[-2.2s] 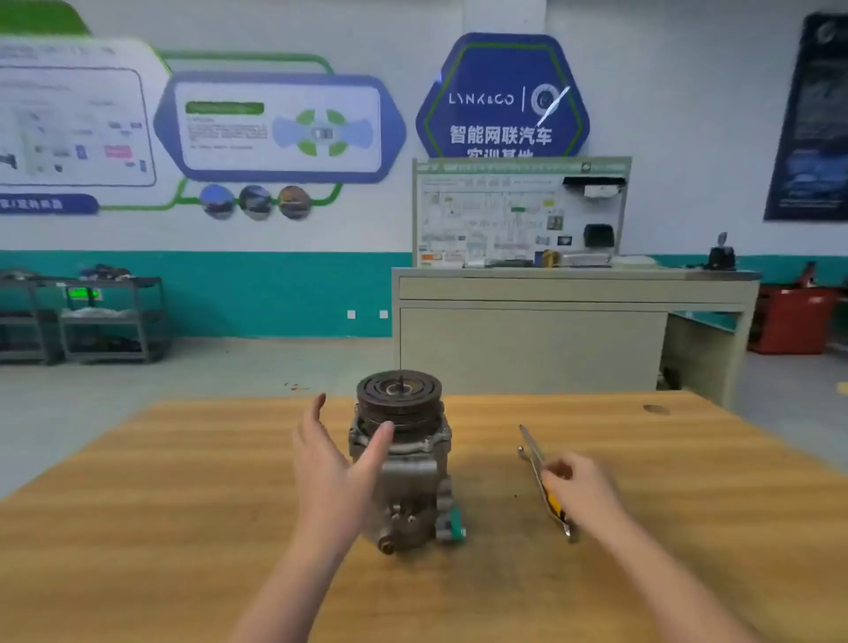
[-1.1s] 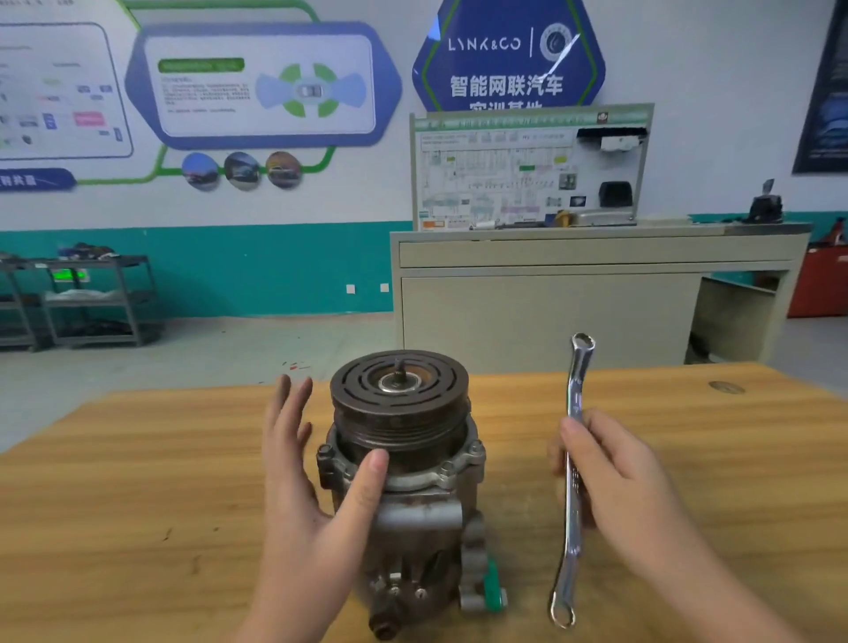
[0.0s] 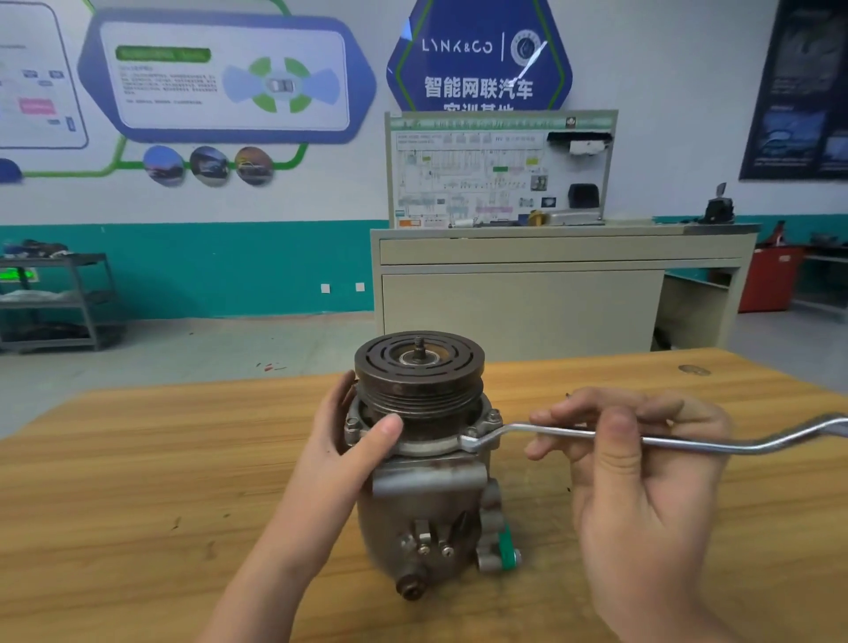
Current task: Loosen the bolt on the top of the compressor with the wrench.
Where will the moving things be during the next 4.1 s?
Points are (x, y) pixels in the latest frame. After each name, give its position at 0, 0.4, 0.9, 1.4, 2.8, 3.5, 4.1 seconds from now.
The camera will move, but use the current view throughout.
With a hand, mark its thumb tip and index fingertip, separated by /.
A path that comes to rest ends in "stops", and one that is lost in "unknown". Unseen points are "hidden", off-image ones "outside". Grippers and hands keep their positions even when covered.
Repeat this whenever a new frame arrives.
silver offset ring wrench: (659, 441) (646, 446) (667, 459) (605, 378) (634, 402) (548, 453) (648, 392)
left hand: (406, 429)/(365, 357) (439, 446)/(345, 351) (441, 441)/(347, 359) (416, 442)/(345, 351) (455, 441)/(325, 367) (448, 438)/(348, 368) (422, 435)/(335, 361)
right hand: (635, 400)/(649, 405) (594, 401)/(619, 405) (625, 417)/(648, 411) (568, 339)/(549, 377) (552, 359)/(553, 408) (478, 352)/(508, 422) (551, 333)/(587, 392)

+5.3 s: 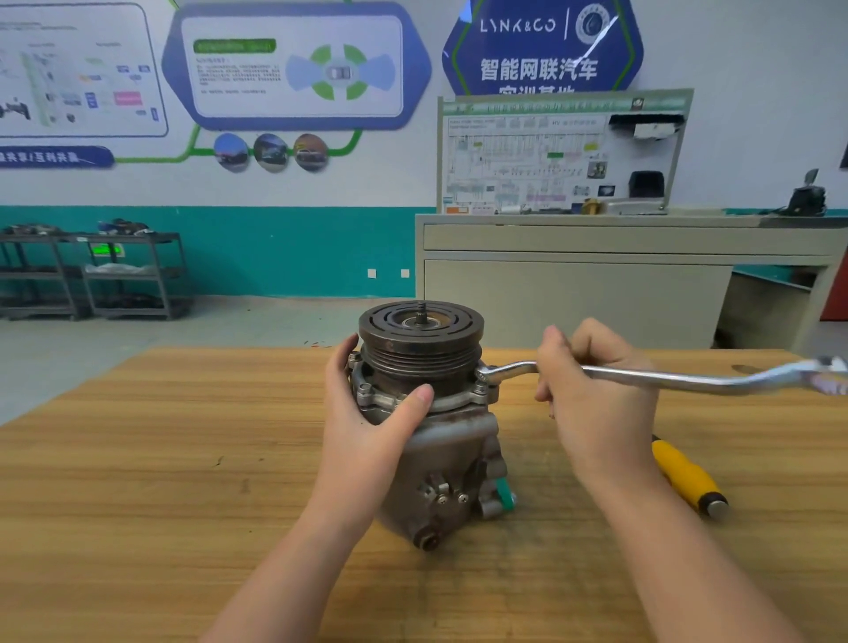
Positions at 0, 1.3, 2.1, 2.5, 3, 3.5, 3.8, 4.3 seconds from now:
silver offset ring wrench: (649, 379) (634, 415) (607, 365) (628, 396) (584, 421) (602, 378) (639, 359) (653, 399)
left hand: (429, 392)/(364, 327) (430, 395)/(370, 328) (412, 394)/(372, 327) (414, 395)/(374, 333) (415, 389)/(367, 325) (337, 348)/(355, 340) (354, 342)/(371, 347) (366, 355)/(391, 352)
right hand: (540, 331)/(560, 385) (534, 341)/(548, 400) (550, 322)/(574, 352) (536, 331)/(550, 394) (515, 348)/(533, 396) (555, 342)/(570, 357) (544, 320)/(559, 364) (562, 333)/(575, 388)

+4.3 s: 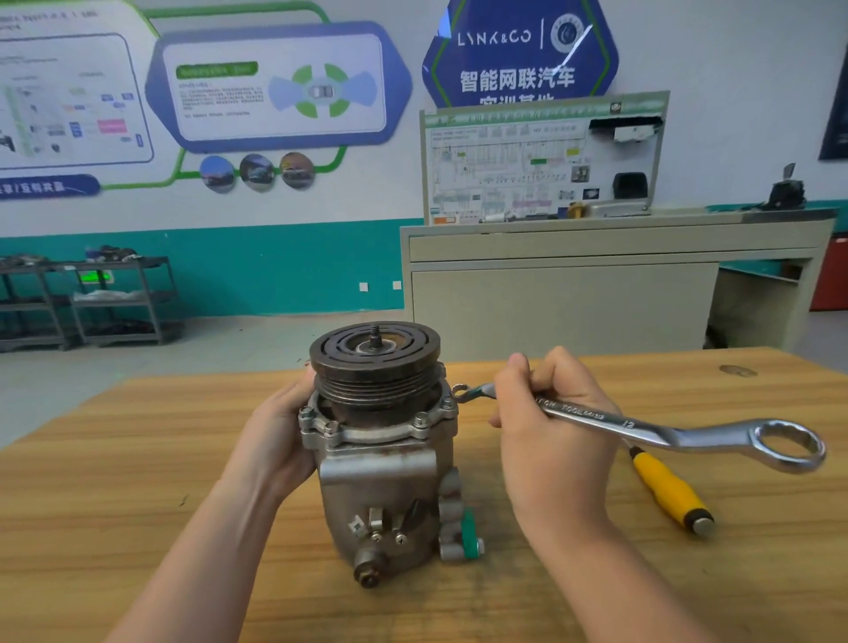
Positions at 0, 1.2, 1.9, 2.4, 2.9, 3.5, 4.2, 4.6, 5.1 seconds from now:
silver offset ring wrench: (612, 424) (582, 383) (579, 399) (551, 507) (592, 385) (577, 385) (538, 419) (516, 503) (549, 401)
metal compressor with pulley: (382, 452) (395, 447) (399, 448) (397, 447) (397, 446) (404, 445) (408, 457) stops
left hand: (331, 381)/(356, 377) (354, 375)/(369, 369) (352, 366)/(363, 358) (347, 373)/(358, 361) (351, 364)/(360, 358) (350, 364)/(360, 365) (373, 365)/(381, 369) (370, 365)/(374, 375) (368, 367)/(374, 376)
right hand: (515, 356)/(533, 414) (498, 352)/(537, 394) (501, 360)/(527, 408) (462, 381)/(475, 412) (498, 353)/(534, 394) (481, 364)/(521, 397) (450, 377)/(484, 425) (419, 401)/(457, 417) (456, 362)/(505, 415)

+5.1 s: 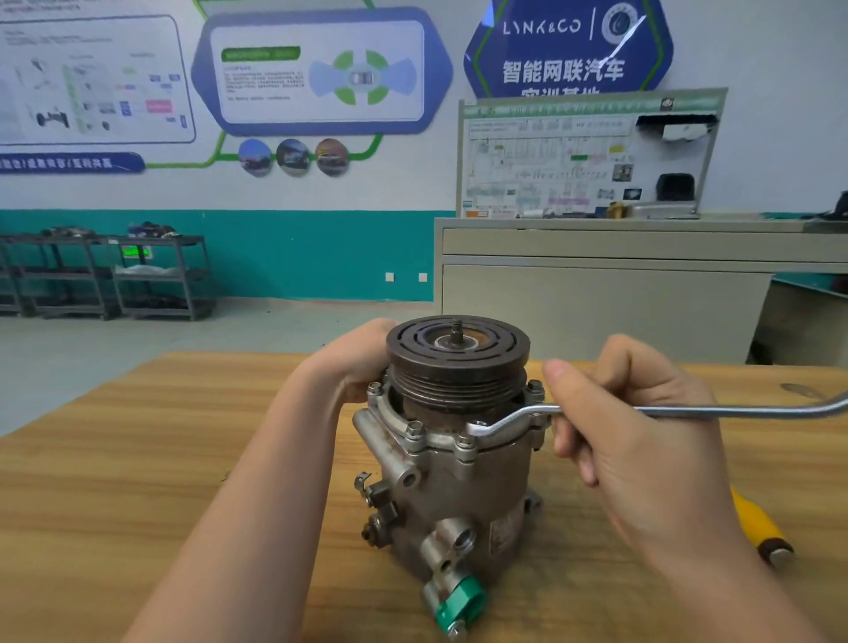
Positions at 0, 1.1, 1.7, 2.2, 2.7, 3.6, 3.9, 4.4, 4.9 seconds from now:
silver offset ring wrench: (662, 411) (679, 452) (693, 496) (694, 451) (570, 566) (697, 508) (663, 531) (632, 386) (683, 485)
left hand: (420, 357)/(427, 367) (425, 354)/(437, 365) (429, 360)/(443, 366) (426, 355)/(438, 366) (429, 359)/(438, 368) (432, 354)/(440, 365) (427, 356)/(436, 363) (430, 357)/(444, 363) (430, 356)/(444, 362)
right hand: (548, 359)/(605, 422) (547, 369)/(585, 440) (557, 400)/(575, 472) (574, 365)/(597, 445) (537, 467)/(531, 493) (522, 417)/(550, 441) (451, 409)/(485, 450) (583, 334)/(588, 378) (538, 380)/(576, 467)

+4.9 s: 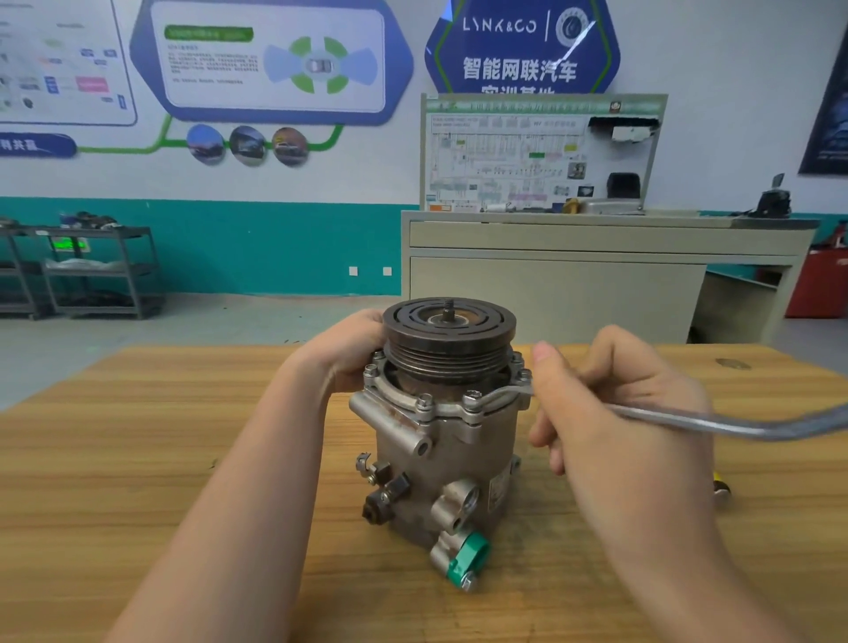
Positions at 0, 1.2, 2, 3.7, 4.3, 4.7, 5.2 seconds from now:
silver offset ring wrench: (656, 416) (633, 363) (556, 499) (636, 491) (659, 345) (643, 416) (617, 376)
right hand: (536, 341)/(569, 412) (549, 349)/(598, 370) (457, 363)/(507, 422) (519, 378)/(539, 407) (582, 294)/(614, 361) (508, 352)/(564, 407) (545, 354)/(588, 385)

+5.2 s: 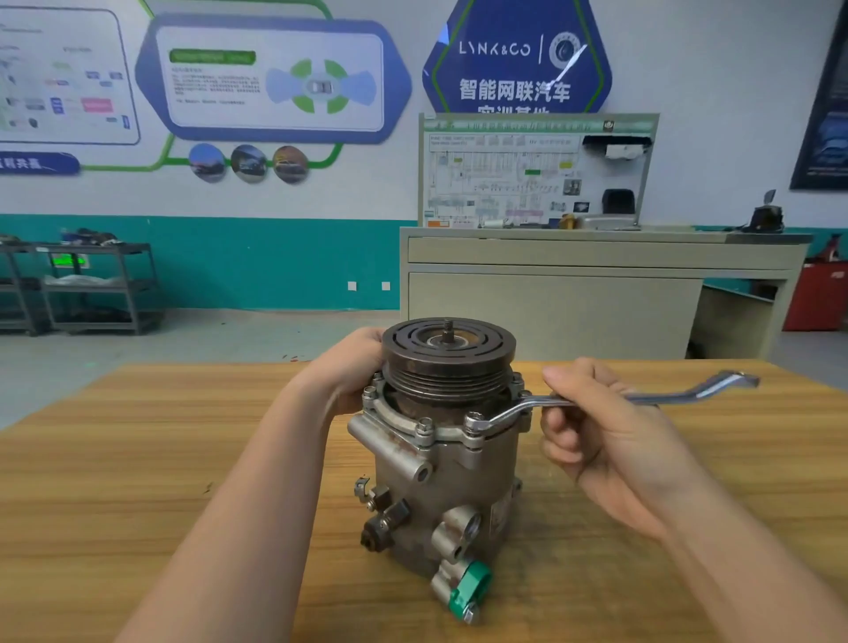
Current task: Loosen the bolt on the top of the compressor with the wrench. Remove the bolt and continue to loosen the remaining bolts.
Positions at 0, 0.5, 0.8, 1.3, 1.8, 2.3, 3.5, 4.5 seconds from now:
silver offset ring wrench: (620, 399) (660, 420) (642, 478) (626, 370) (643, 432) (629, 401) (634, 478) (639, 406)
small dark bolt: hidden hidden hidden hidden hidden (316, 399) (236, 488) (236, 488)
left hand: (413, 356)/(427, 362) (416, 359)/(430, 365) (414, 352)/(429, 358) (415, 347)/(434, 352) (417, 347)/(433, 348) (326, 372)/(321, 382) (451, 420)/(434, 420) (452, 430)/(441, 413)
right hand: (547, 376)/(591, 408) (558, 356)/(574, 420) (497, 365)/(543, 428) (560, 342)/(604, 375) (518, 364)/(566, 434) (547, 392)/(580, 402) (513, 388)/(533, 442) (574, 354)/(587, 413)

